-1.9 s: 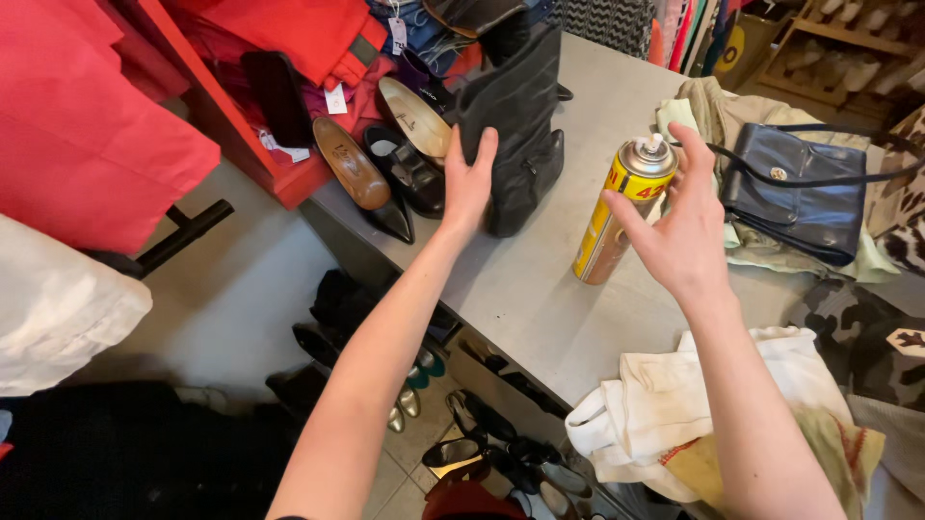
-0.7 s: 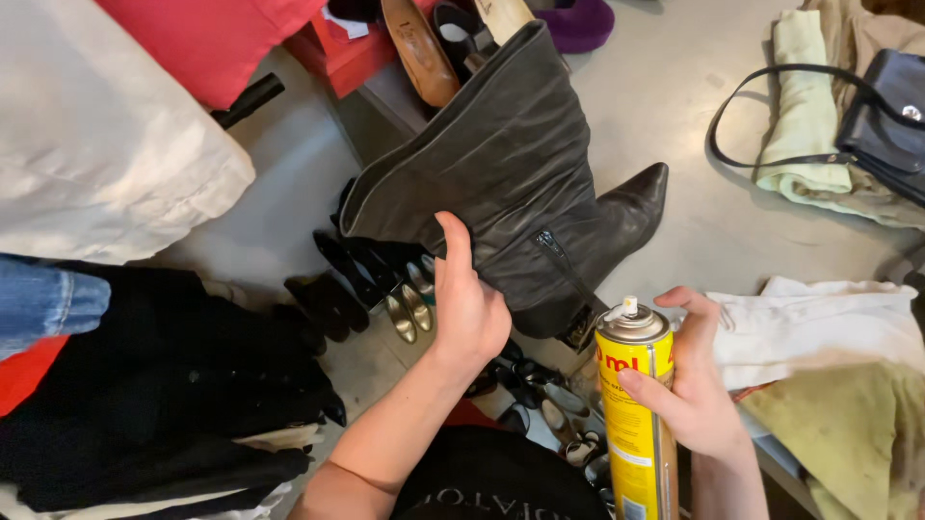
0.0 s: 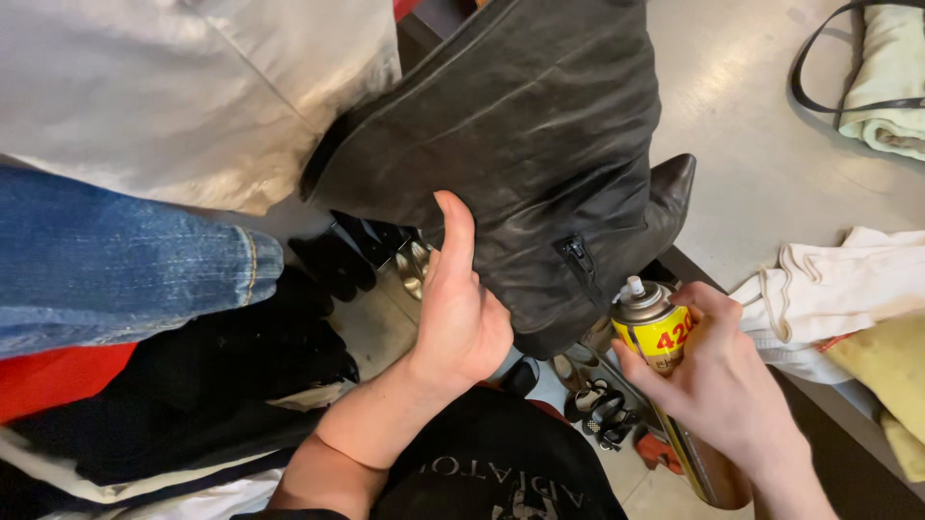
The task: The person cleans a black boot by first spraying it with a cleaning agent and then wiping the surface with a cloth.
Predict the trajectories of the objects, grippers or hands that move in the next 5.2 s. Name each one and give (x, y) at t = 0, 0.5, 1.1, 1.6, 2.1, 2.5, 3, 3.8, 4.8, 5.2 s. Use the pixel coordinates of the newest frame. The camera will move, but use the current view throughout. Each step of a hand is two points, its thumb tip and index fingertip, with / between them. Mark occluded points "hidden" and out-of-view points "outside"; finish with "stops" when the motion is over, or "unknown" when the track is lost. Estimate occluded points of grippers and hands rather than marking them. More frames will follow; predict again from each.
black leather pointed boot: (542, 195) (509, 209) (522, 219) (536, 214) (537, 210) (586, 142) (677, 119) (662, 163) (607, 132) (568, 154)
yellow aerosol spray can: (676, 390) (679, 381) (745, 409) (753, 424) (737, 414) (741, 424) (760, 420) (757, 398) (715, 384) (861, 349)
left hand: (443, 203)/(512, 184) (407, 199)/(492, 190) (415, 203)/(494, 192) (437, 202)/(510, 188) (439, 200)/(511, 185) (504, 135)/(540, 114) (632, 91)/(641, 80) (613, 135)/(617, 110) (557, 97)/(552, 119) (512, 135)/(559, 149)
right hand: (626, 364)/(689, 311) (629, 349)/(691, 357) (727, 371)/(829, 324) (754, 405)/(839, 340) (732, 398)/(806, 335) (748, 415)/(829, 358) (729, 426)/(817, 399) (717, 406)/(798, 383) (707, 372)/(780, 343) (888, 344)/(915, 317)

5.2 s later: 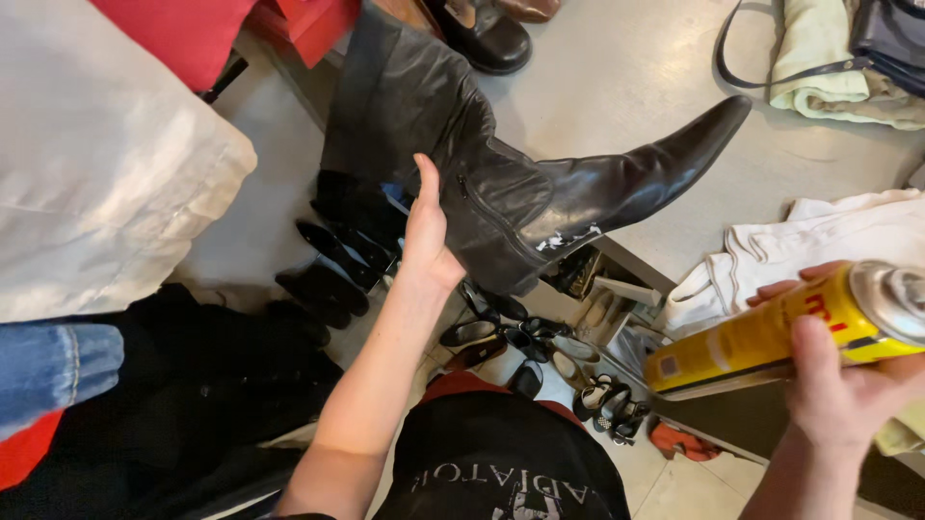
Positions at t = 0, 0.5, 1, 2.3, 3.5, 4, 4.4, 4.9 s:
black leather pointed boot: (484, 170) (456, 193) (457, 202) (456, 207) (470, 364) (471, 368) (456, 358) (456, 326)
yellow aerosol spray can: (788, 332) (681, 324) (689, 319) (677, 342) (685, 369) (690, 380) (676, 395) (650, 380)
left hand: (421, 162)/(477, 166) (380, 202)/(418, 213) (381, 207)/(417, 214) (377, 222)/(397, 261) (412, 402)/(433, 386) (380, 391)/(395, 348) (380, 358)/(406, 343) (398, 309)/(387, 325)
right hand: (807, 326)/(833, 295) (650, 308)/(695, 250) (661, 292)/(725, 240) (651, 305)/(701, 272) (651, 339)/(699, 290) (640, 362)/(675, 310) (652, 369)/(686, 320) (638, 352)/(676, 312)

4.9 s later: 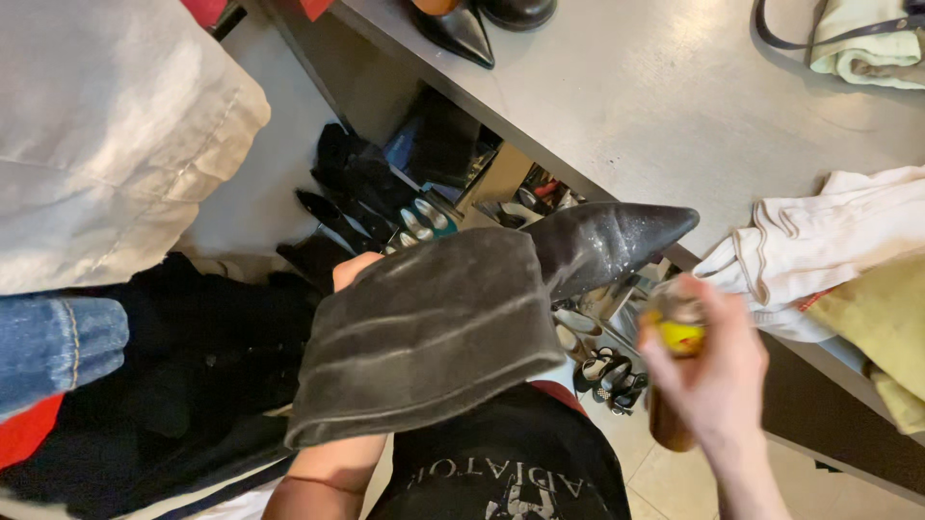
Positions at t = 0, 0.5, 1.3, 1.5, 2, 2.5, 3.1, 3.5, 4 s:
black leather pointed boot: (470, 300) (458, 239) (432, 374) (424, 385) (464, 387) (466, 370) (456, 371) (455, 376) (472, 397)
yellow aerosol spray can: (673, 358) (676, 360) (787, 354) (729, 333) (667, 303) (664, 343) (701, 313) (696, 331) (608, 303)
left hand: (408, 282)/(398, 299) (382, 235)/(388, 222) (339, 333)/(389, 316) (363, 356)/(397, 341) (438, 362)/(438, 373) (432, 352)/(437, 350) (399, 345)/(405, 344) (399, 351)/(393, 347) (425, 376)/(429, 384)
right hand: (661, 329)/(704, 288) (653, 330)/(702, 292) (736, 371)/(753, 298) (711, 363)/(666, 309) (654, 340)/(598, 285) (664, 371)/(602, 332) (685, 338)/(644, 292) (678, 369)/(642, 312) (600, 348)/(555, 302)

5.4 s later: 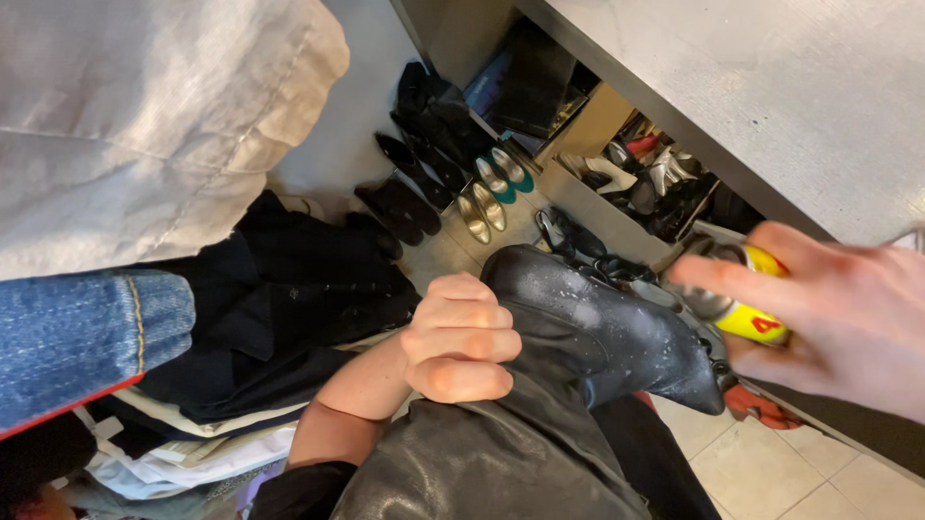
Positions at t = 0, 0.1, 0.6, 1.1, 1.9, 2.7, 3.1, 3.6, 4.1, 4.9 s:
black leather pointed boot: (535, 397) (546, 404) (523, 383) (520, 304) (577, 217) (561, 249) (535, 246) (542, 253) (529, 260) (540, 267)
yellow aerosol spray can: (749, 299) (723, 275) (786, 295) (849, 396) (814, 330) (705, 337) (698, 364) (654, 344) (645, 300) (573, 280)
left hand: (507, 353)/(500, 381) (515, 365)/(509, 387) (467, 334)/(477, 335) (517, 224)/(472, 238) (490, 182)/(512, 171) (490, 235)/(554, 234) (466, 247)/(533, 239) (479, 249)/(535, 239) (479, 260)/(537, 255) (503, 265)/(564, 271)
right hand: (730, 349)/(675, 278) (704, 319)/(649, 263) (744, 325)/(721, 239) (786, 402)/(843, 328) (736, 352)/(758, 295) (674, 337)/(708, 271) (669, 337)/(698, 284) (640, 310)/(658, 267) (609, 274)/(631, 224) (554, 281)/(556, 230)

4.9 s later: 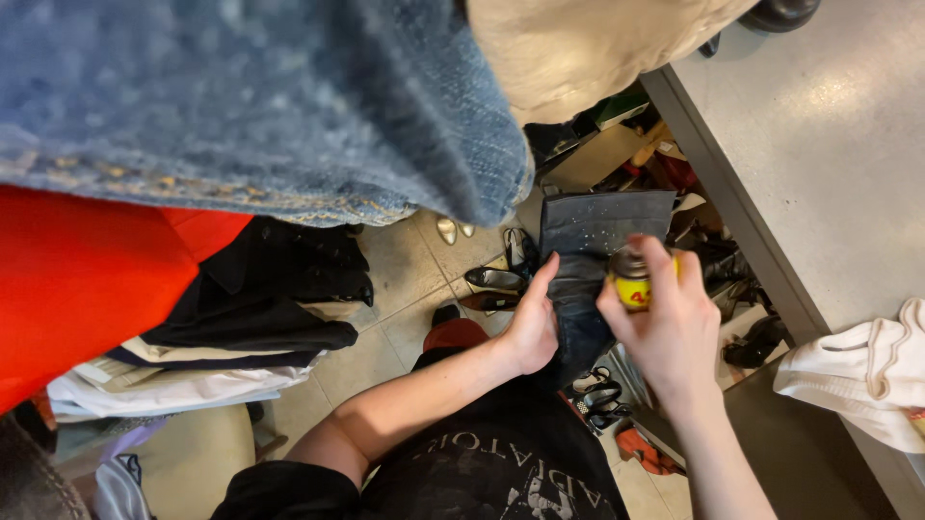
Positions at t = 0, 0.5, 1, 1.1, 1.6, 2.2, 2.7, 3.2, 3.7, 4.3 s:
black leather pointed boot: (590, 274) (590, 259) (569, 232) (563, 230) (573, 217) (591, 206) (604, 189) (638, 261) (690, 374) (673, 326)
yellow aerosol spray can: (643, 292) (671, 328) (653, 378) (681, 380) (659, 398) (628, 367) (688, 409) (712, 437) (706, 413) (646, 344)
left hand: (560, 262)/(605, 284) (544, 244)/(590, 259) (512, 219)/(561, 226) (505, 218)/(554, 221) (505, 209)/(557, 208) (528, 209)/(574, 203) (536, 183)/(574, 183) (572, 218)/(585, 201) (680, 350)/(676, 380) (639, 311)/(659, 328)
right hand: (617, 289)/(646, 244) (641, 330)/(673, 284) (649, 360)/(672, 320) (655, 357)/(678, 320) (631, 382)/(666, 346) (604, 367)/(621, 336) (672, 383)/(726, 358) (704, 410)/(759, 387) (679, 433)/(690, 377) (633, 368)/(622, 326)

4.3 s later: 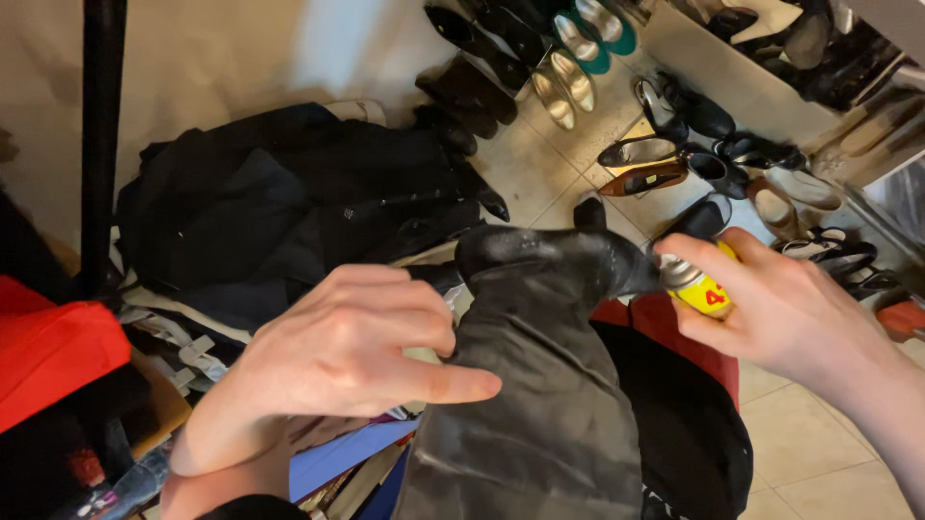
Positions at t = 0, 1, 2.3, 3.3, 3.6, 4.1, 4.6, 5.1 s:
black leather pointed boot: (535, 368) (533, 318) (506, 342) (488, 374) (478, 373) (460, 364) stops
yellow aerosol spray can: (708, 286) (654, 280) (557, 218) (585, 207) (578, 205) (562, 238) (614, 302) (603, 289)
left hand: (463, 360)/(494, 383) (493, 343)/(490, 345) (477, 370)/(470, 376) (457, 380)/(468, 399) (450, 381)/(460, 401) (435, 385)/(440, 393) (422, 362)/(444, 380) (422, 365)/(444, 376)
right hand: (685, 326)/(664, 265) (647, 314)/(614, 266) (548, 250)/(513, 203) (515, 269)/(457, 259) (507, 269)/(443, 252) (547, 267)/(513, 212) (597, 331)/(570, 295) (584, 322)/(563, 278)

